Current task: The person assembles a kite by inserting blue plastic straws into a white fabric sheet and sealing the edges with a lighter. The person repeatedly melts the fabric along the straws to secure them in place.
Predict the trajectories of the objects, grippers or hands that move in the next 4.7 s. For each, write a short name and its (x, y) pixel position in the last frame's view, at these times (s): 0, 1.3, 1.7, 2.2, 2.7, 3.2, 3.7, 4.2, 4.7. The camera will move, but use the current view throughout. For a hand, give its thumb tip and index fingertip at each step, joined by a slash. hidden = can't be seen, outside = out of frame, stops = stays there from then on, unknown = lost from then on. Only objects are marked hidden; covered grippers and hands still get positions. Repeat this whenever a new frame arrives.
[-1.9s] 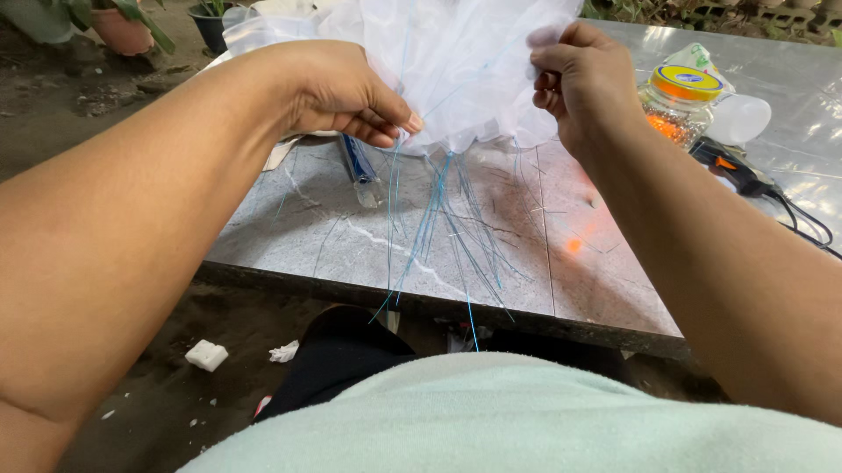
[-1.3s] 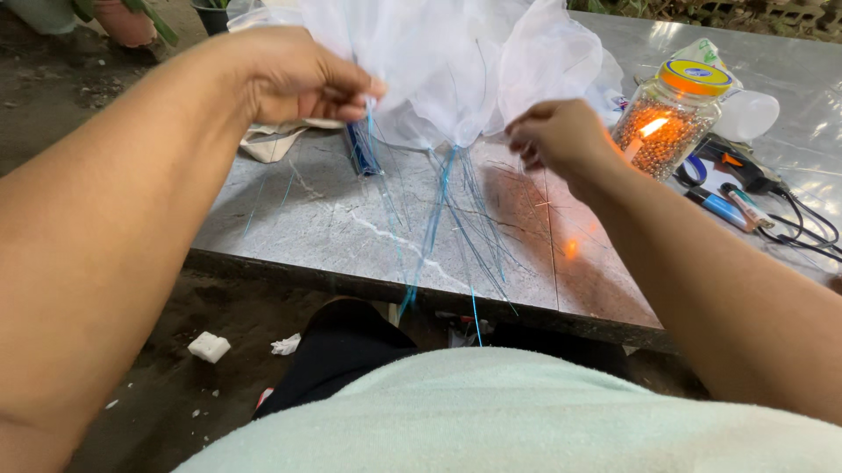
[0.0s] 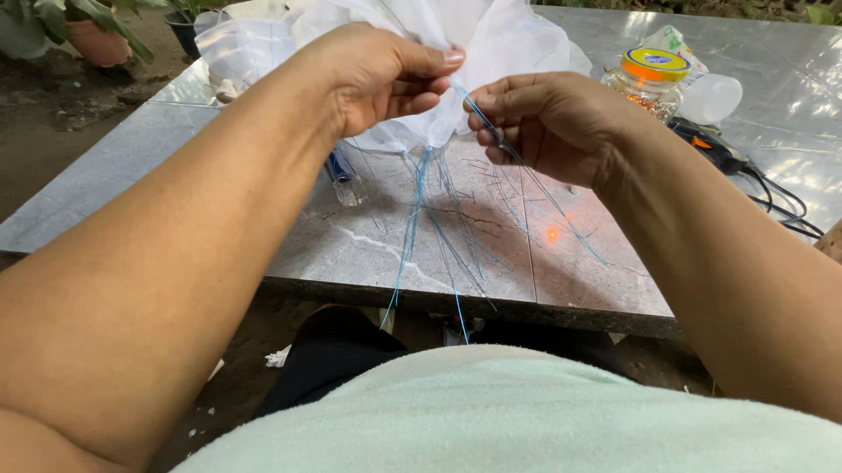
white candle: (603, 143) (603, 143) (603, 143) (591, 163) (583, 176) (577, 185) (650, 191) (669, 220) (663, 235)
white fabric piece with blue sticks: (421, 26) (414, 40) (402, 33) (406, 15) (371, 9) (389, 40) (448, 59) (452, 86) (463, 92)
left hand: (459, 56)/(453, 66) (451, 84)/(449, 88) (448, 70)/(438, 96) (451, 44)/(437, 62) (417, 60)/(410, 71) (431, 89)/(423, 98) (483, 112)/(472, 120) (487, 138)/(478, 145) (499, 147)/(489, 156)
right hand: (479, 91)/(473, 102) (460, 110)/(463, 115) (459, 107)/(458, 113) (438, 89)/(480, 73) (474, 89)/(479, 108) (569, 190)/(574, 188) (653, 210)/(660, 201) (686, 239)/(692, 231) (689, 248)/(691, 237)

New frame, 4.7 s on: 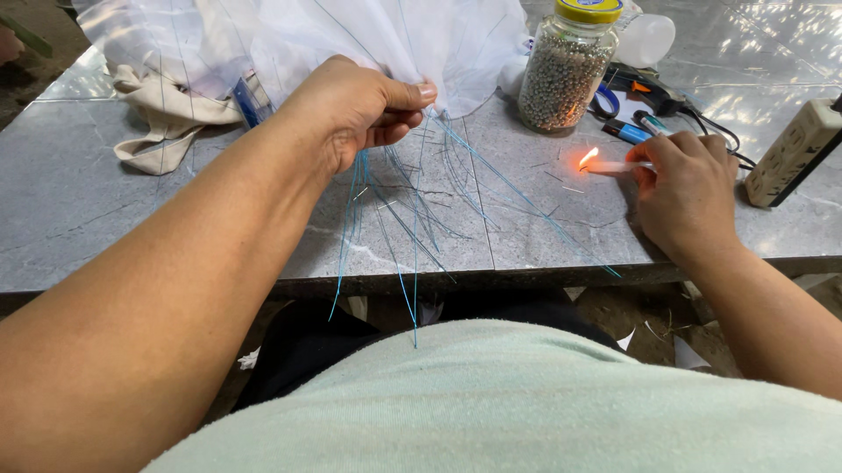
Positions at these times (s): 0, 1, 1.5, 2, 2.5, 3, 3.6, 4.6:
white candle: (612, 167) (600, 169) (603, 162) (601, 175) (594, 135) (589, 133) (587, 136) (594, 92)
white fabric piece with blue sticks: (384, 35) (373, 34) (383, 38) (385, 36) (382, 35) (374, 34) (383, 35) (377, 19)
right hand: (635, 175)/(635, 164) (624, 173)/(622, 161) (626, 157)/(621, 150) (621, 181)/(612, 166) (589, 143)/(591, 141) (581, 149)/(584, 147) (581, 149)/(583, 146) (616, 129)/(619, 116)

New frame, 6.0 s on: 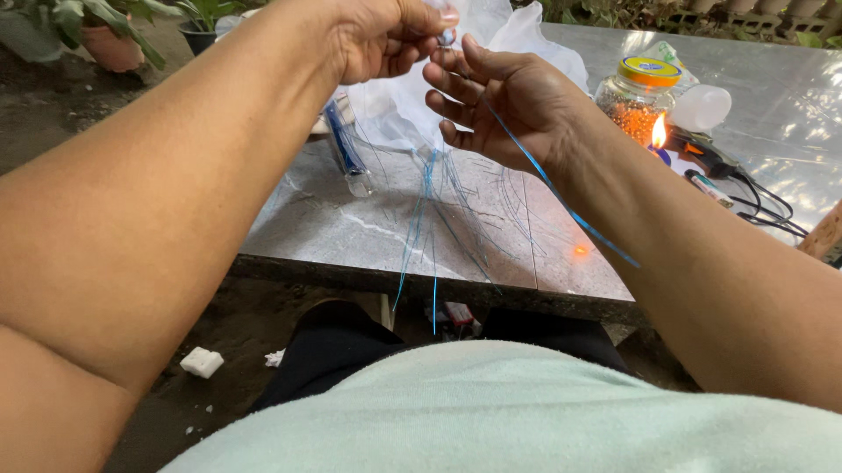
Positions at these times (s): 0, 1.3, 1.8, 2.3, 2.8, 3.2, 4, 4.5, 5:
white fabric piece with blue sticks: (454, 16) (480, 15) (428, 30) (425, 47) (422, 74) (414, 73) (409, 83) (408, 94) (408, 94)
left hand: (452, 21)/(444, 29) (462, 21)/(453, 25) (452, 111)/(448, 110) (448, 119)/(434, 126) (404, 99)/(407, 93) (386, 108)/(383, 97) (354, 74)/(355, 58) (329, 54)/(343, 80) (345, 110)/(311, 110)
right hand: (463, 34)/(443, 61) (460, 33)/(465, 57) (462, 55)/(468, 74) (452, 81)/(454, 86) (456, 98)/(457, 98) (453, 96)/(458, 97) (449, 69)/(453, 67) (415, 176)/(425, 158) (423, 169)/(430, 156)

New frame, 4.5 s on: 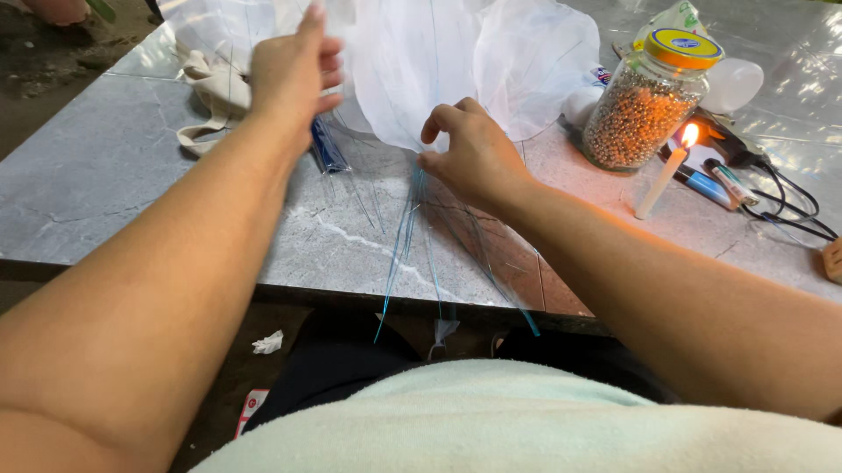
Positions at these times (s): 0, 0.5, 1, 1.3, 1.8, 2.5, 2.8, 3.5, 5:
white fabric piece with blue sticks: (221, 26) (234, 30) (266, 3) outside outside outside outside (464, 31) (628, 313)
left hand: (319, 19)/(337, 50) (339, 84)/(300, 84) outside/(258, 4) unknown
right hand: (422, 162)/(432, 141) (430, 154)/(437, 139) (427, 158)/(430, 148) (416, 149)/(417, 139) (356, 24)/(361, 44) outside outside (529, 36)/(531, 69) (695, 248)/(686, 259)

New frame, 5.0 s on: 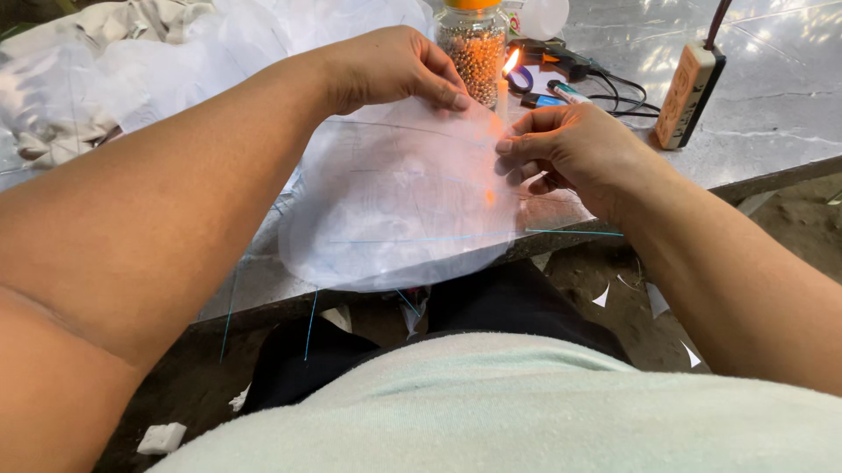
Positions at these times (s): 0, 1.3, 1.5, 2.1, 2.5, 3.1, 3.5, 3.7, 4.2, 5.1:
white fabric piece with blue sticks: (401, 194) (414, 159) (420, 157) (439, 161) (442, 162) (429, 152) (426, 150) (436, 159) (441, 170) (461, 169)
left hand: (461, 104)/(460, 105) (454, 61)/(451, 63) (460, 61)/(456, 60) (476, 67)/(474, 63) (467, 80)/(471, 72) (446, 66)/(462, 47) (443, 68)/(456, 51) (442, 74)/(444, 70) (451, 71)/(445, 74) (475, 69)/(472, 65)
right hand: (505, 142)/(504, 155) (521, 99)/(523, 113) (528, 100)/(530, 114) (560, 109)/(556, 124) (570, 124)/(565, 138) (528, 84)/(523, 105) (522, 66)/(513, 100) (515, 101)/(513, 109) (523, 99)/(534, 115) (547, 101)/(566, 117)

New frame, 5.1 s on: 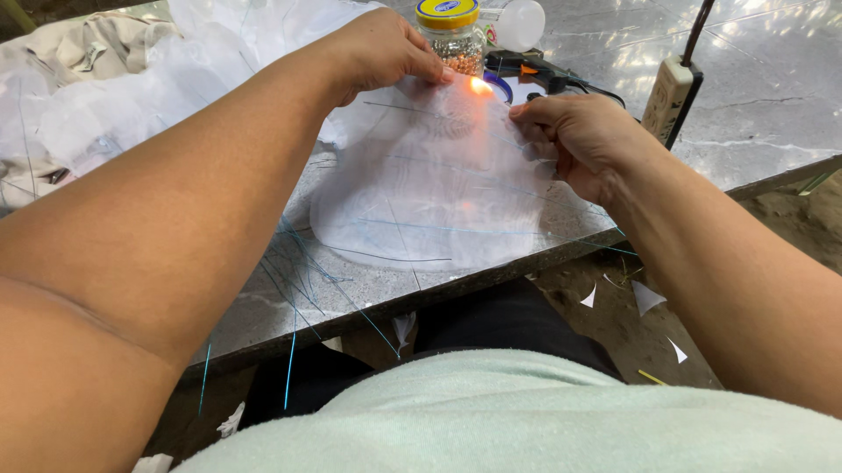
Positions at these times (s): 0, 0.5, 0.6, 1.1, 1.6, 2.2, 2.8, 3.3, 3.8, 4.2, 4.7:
white fabric piece with blue sticks: (434, 179) (438, 185) (437, 183) (434, 180) (425, 183) (426, 178) (430, 177) (429, 179) (440, 198) (446, 199) (440, 193)
left hand: (443, 79)/(440, 74) (447, 89)/(444, 85) (448, 87)/(447, 83) (446, 73)/(447, 73) (430, 83)/(420, 89) (434, 77)/(423, 83) (434, 79)/(425, 84) (430, 79)/(419, 84) (457, 106)/(450, 104) (452, 110)/(445, 108) (433, 94)/(425, 91)
right hand: (514, 109)/(534, 125) (521, 112)/(526, 124) (521, 95)/(515, 115) (504, 82)/(498, 104) (501, 113)/(505, 124) (506, 103)/(502, 111) (507, 105)/(506, 116) (508, 104)/(505, 107) (508, 123)/(511, 136) (510, 124)/(517, 124) (497, 114)/(506, 118)

